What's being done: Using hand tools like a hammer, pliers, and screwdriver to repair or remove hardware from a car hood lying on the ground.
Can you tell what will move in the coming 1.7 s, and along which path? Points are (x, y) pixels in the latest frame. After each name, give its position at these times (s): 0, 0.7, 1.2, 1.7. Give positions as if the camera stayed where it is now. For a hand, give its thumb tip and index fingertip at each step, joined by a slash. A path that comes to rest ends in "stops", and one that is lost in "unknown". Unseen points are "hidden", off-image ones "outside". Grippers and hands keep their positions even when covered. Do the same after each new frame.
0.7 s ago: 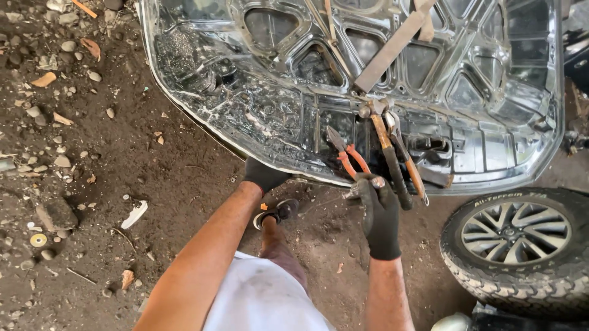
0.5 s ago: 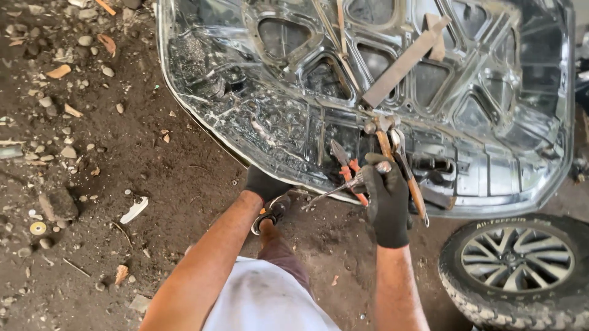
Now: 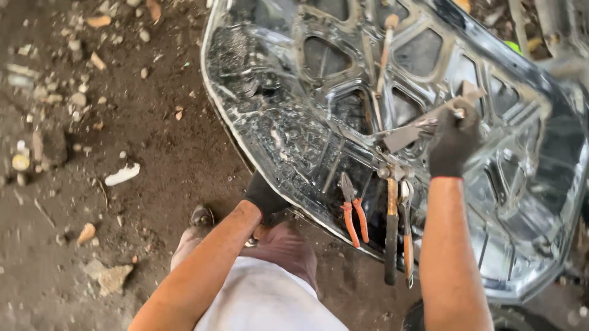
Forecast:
metal-shafted screwdriver: (419, 124) (415, 189) (413, 228) (359, 200)
left hand: (297, 189)/(296, 176) (285, 178)/(286, 173) (255, 173)/(253, 158) (250, 187)/(249, 166)
right hand: (443, 113)/(453, 103) (417, 157)/(419, 145) (442, 247)/(437, 245) (363, 230)/(367, 229)

